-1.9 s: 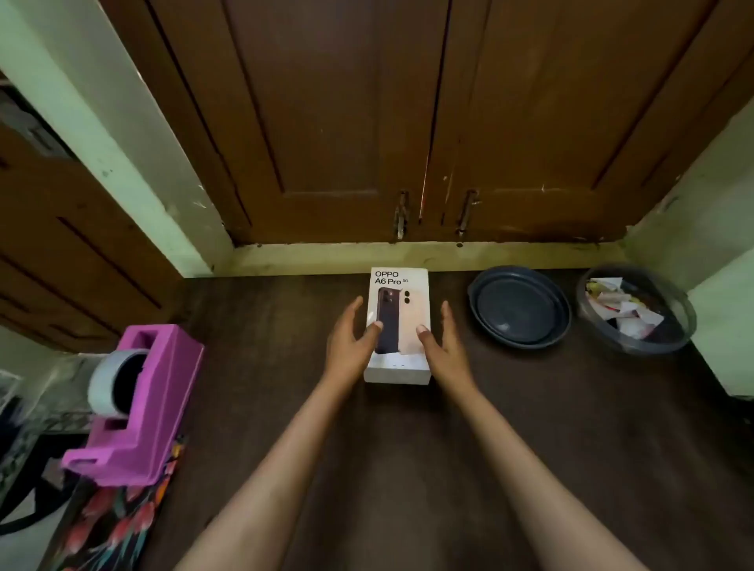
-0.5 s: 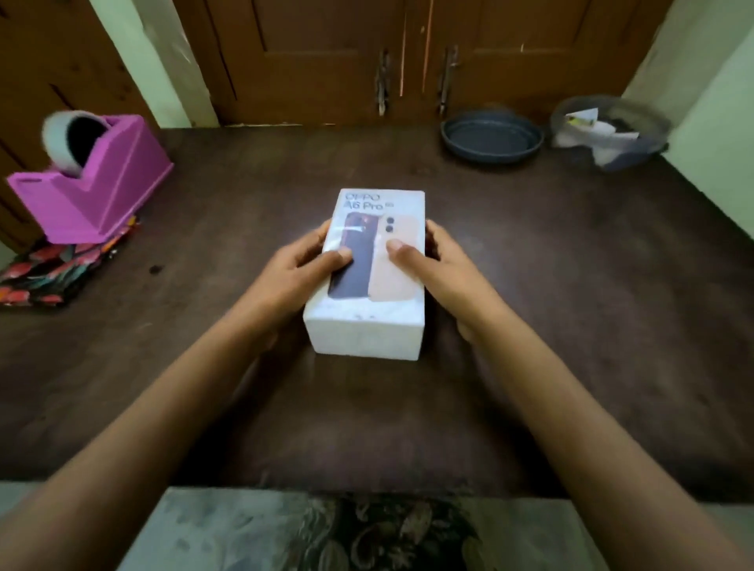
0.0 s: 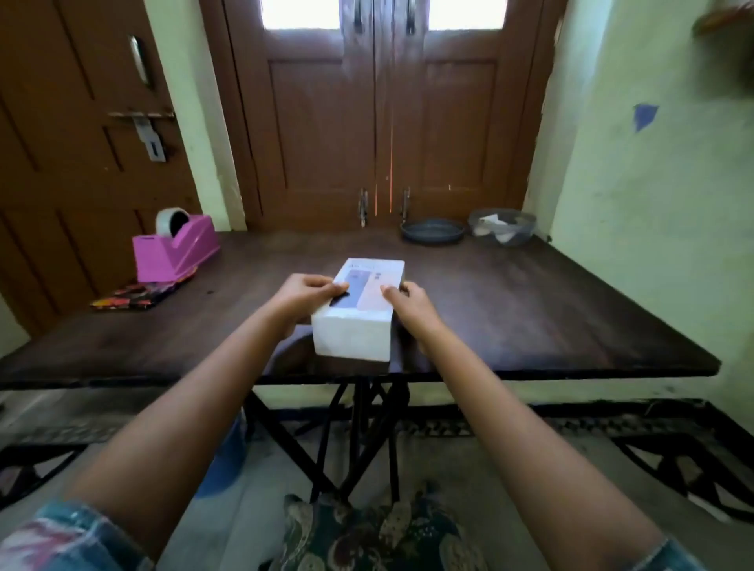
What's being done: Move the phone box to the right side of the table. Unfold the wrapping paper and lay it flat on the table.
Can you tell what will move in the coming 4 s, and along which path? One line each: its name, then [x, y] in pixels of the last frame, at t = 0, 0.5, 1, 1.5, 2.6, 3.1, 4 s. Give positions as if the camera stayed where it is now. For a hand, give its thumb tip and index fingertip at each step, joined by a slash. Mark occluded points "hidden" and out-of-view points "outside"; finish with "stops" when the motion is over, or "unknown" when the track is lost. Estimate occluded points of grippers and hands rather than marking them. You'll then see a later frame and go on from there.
white OPPO phone box: [359, 308] [365, 317] [456, 304] [574, 312] [589, 316] stops
tulip-print wrapping paper: [139, 294] [139, 294] [139, 294] [139, 294] [139, 294] [155, 296] [187, 316]
pink tape dispenser: [176, 247] [176, 247] [176, 247] [176, 247] [176, 247] [176, 247] [206, 266]
left hand: [349, 285]/[350, 292] [366, 309]/[355, 289] [429, 279]/[431, 277] [555, 321]/[547, 284] [255, 272]/[252, 255] [128, 285]/[110, 287] [167, 310]/[164, 306]
right hand: [381, 286]/[384, 289] [385, 284]/[415, 268] [480, 281]/[519, 275] [611, 295]/[662, 293] [298, 272]/[317, 241] [175, 263]/[185, 240] [196, 270]/[208, 258]

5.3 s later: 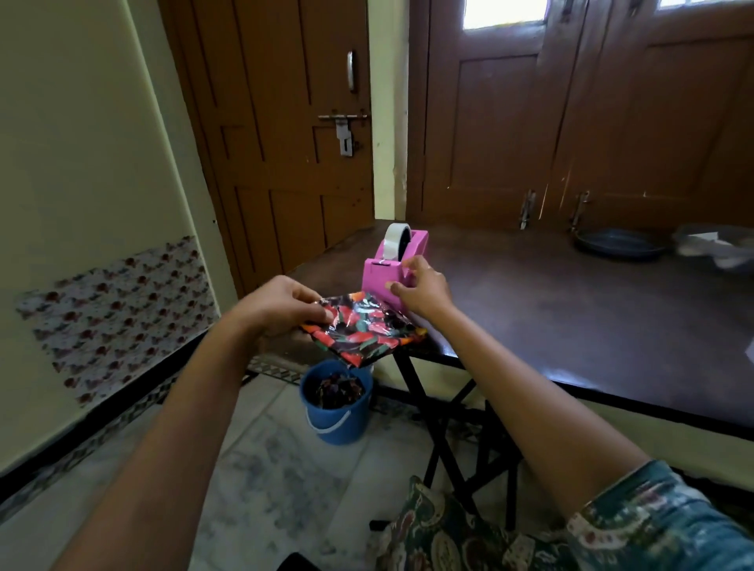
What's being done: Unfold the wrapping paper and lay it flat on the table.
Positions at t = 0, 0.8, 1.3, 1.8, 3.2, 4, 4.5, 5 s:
tulip-print wrapping paper: [360, 326] [581, 276] [604, 252] [597, 244] [593, 246] [590, 255] [600, 258] [592, 262]
left hand: [335, 317]/[336, 317] [537, 282]/[531, 262] [594, 277]/[596, 263] [570, 261]/[578, 256] [567, 252]/[570, 238] [579, 260]/[568, 240] [543, 263]/[549, 251] [572, 267]/[568, 249]
right hand: [389, 283]/[401, 267] [582, 277]/[577, 277] [594, 262]/[587, 254] [576, 266]/[583, 247] [576, 272]/[589, 244] [581, 270]/[582, 261] [631, 265]/[626, 266] [583, 261]/[597, 246]

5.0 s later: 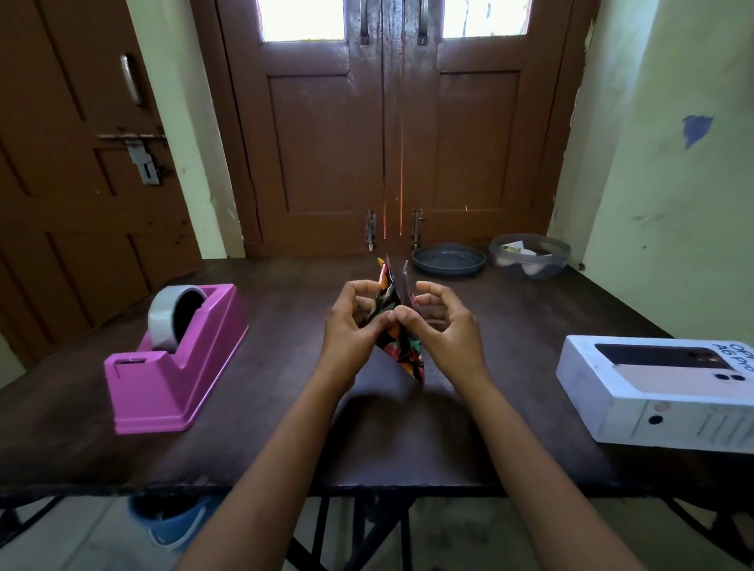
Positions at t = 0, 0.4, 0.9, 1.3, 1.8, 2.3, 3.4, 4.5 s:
tulip-print wrapping paper: [397, 321] [406, 302] [410, 309] [395, 308] [393, 319] [384, 340] [343, 247] [378, 317]
left hand: [393, 313]/[385, 294] [365, 301]/[368, 281] [394, 293]/[393, 284] [364, 277]/[372, 285] [346, 302]/[358, 284] [372, 280]/[367, 291] [311, 254]/[313, 240] [389, 342]/[379, 336]
right hand: [398, 308]/[411, 287] [459, 301]/[461, 275] [425, 289]/[426, 295] [431, 288]/[435, 306] [436, 293]/[420, 296] [404, 306]/[402, 309] [432, 285]/[438, 282] [393, 327]/[391, 326]

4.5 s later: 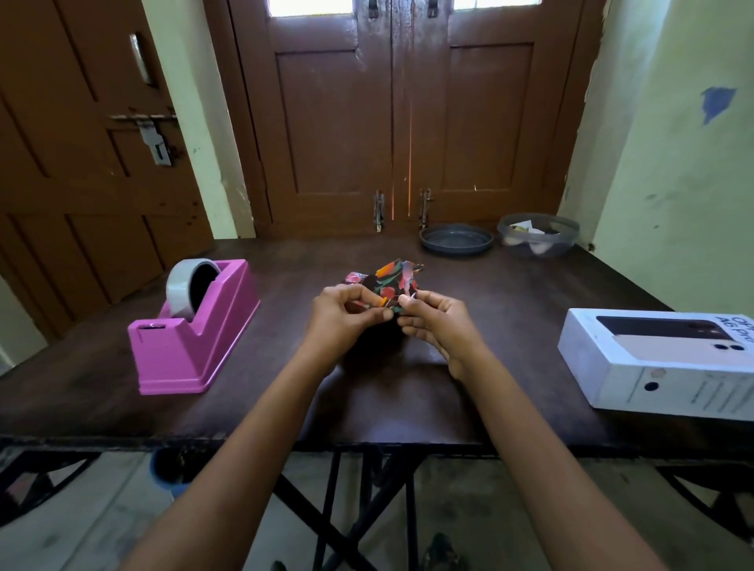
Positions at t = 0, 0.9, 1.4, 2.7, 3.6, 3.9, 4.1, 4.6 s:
tulip-print wrapping paper: [384, 290] [384, 305] [389, 317] [396, 301] [393, 309] [394, 318] [393, 314] [387, 282]
left hand: [395, 314]/[385, 308] [352, 267]/[355, 272] [384, 286]/[380, 290] [394, 250]/[391, 254] [337, 264]/[349, 248] [384, 262]/[385, 240] [370, 243]/[369, 239] [305, 242]/[312, 206]
right hand: [399, 299]/[397, 298] [425, 279]/[408, 294] [420, 298]/[416, 307] [431, 277]/[428, 283] [460, 285]/[438, 264] [430, 264]/[431, 287] [453, 273]/[450, 278] [487, 254]/[471, 226]

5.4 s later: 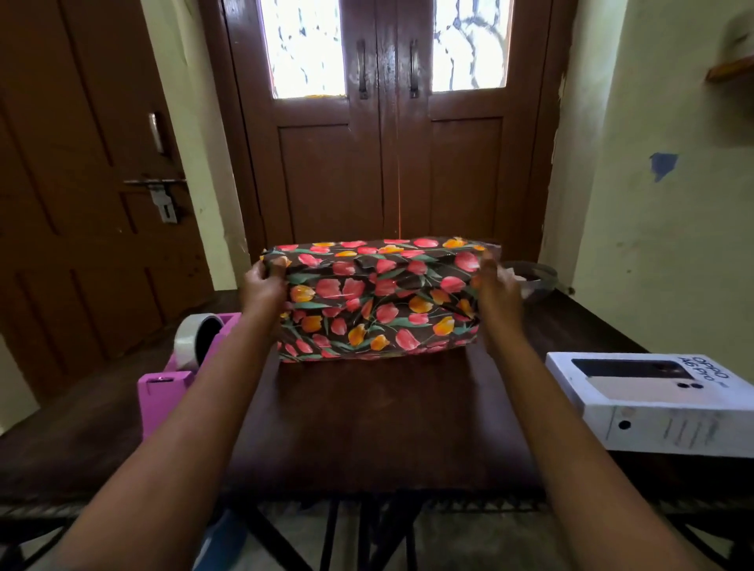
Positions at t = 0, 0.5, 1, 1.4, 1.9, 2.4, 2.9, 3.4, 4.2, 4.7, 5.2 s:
tulip-print wrapping paper: [379, 299] [394, 303] [378, 295] [380, 313] [382, 317] [382, 318] [383, 307] [384, 432] [378, 380] [383, 380] [377, 381]
left hand: [281, 255]/[281, 258] [324, 292]/[319, 289] [284, 274]/[284, 276] [297, 277]/[300, 277] [297, 271]/[311, 274] [311, 298]/[305, 299] [281, 282]/[288, 273] [306, 350]/[311, 357] [361, 363]/[332, 342] [393, 370]/[391, 351] [437, 425]/[444, 392]
right hand: [487, 246]/[464, 271] [496, 256]/[476, 282] [480, 273]/[459, 302] [453, 258]/[463, 282] [451, 294]/[446, 296] [465, 285]/[466, 295] [499, 268]/[486, 256] [441, 341]/[439, 351] [394, 362]/[406, 338] [441, 323]/[444, 336] [436, 347]/[445, 363]

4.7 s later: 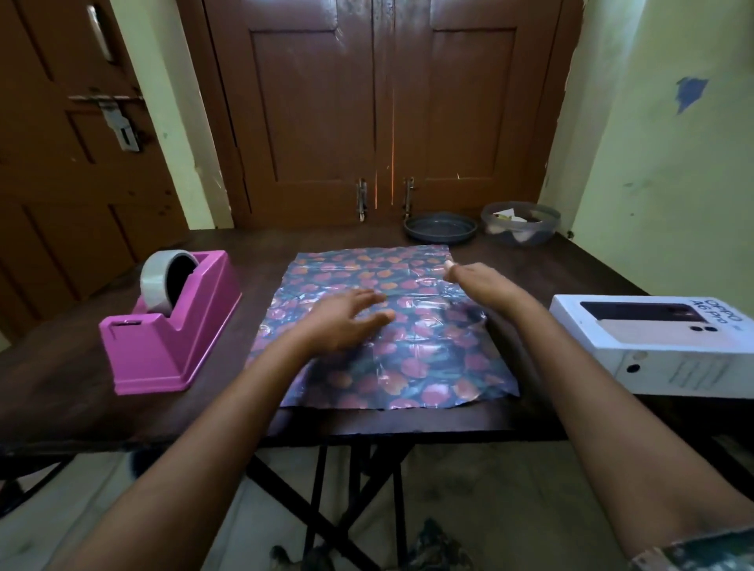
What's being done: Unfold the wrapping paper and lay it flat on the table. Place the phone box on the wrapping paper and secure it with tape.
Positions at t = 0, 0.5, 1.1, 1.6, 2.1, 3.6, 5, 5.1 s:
white OPPO phone box: [657, 343] [657, 343] [657, 343] [657, 343] [634, 341] [374, 291] [376, 304] [376, 304]
tulip-print wrapping paper: [379, 324] [373, 324] [372, 327] [374, 334] [374, 334] [374, 334] [374, 309] [372, 300]
left hand: [389, 314]/[386, 294] [435, 369]/[442, 336] [312, 348]/[287, 317] [363, 321]/[339, 300] [591, 315]/[533, 291] [331, 276]/[326, 280] [318, 238]/[307, 240] [317, 222]/[304, 220]
right hand: [441, 264]/[442, 279] [435, 289]/[442, 307] [402, 342]/[417, 311] [449, 321]/[460, 298] [728, 310]/outside [423, 276]/[426, 278] [431, 238]/[441, 239] [437, 224]/[444, 222]

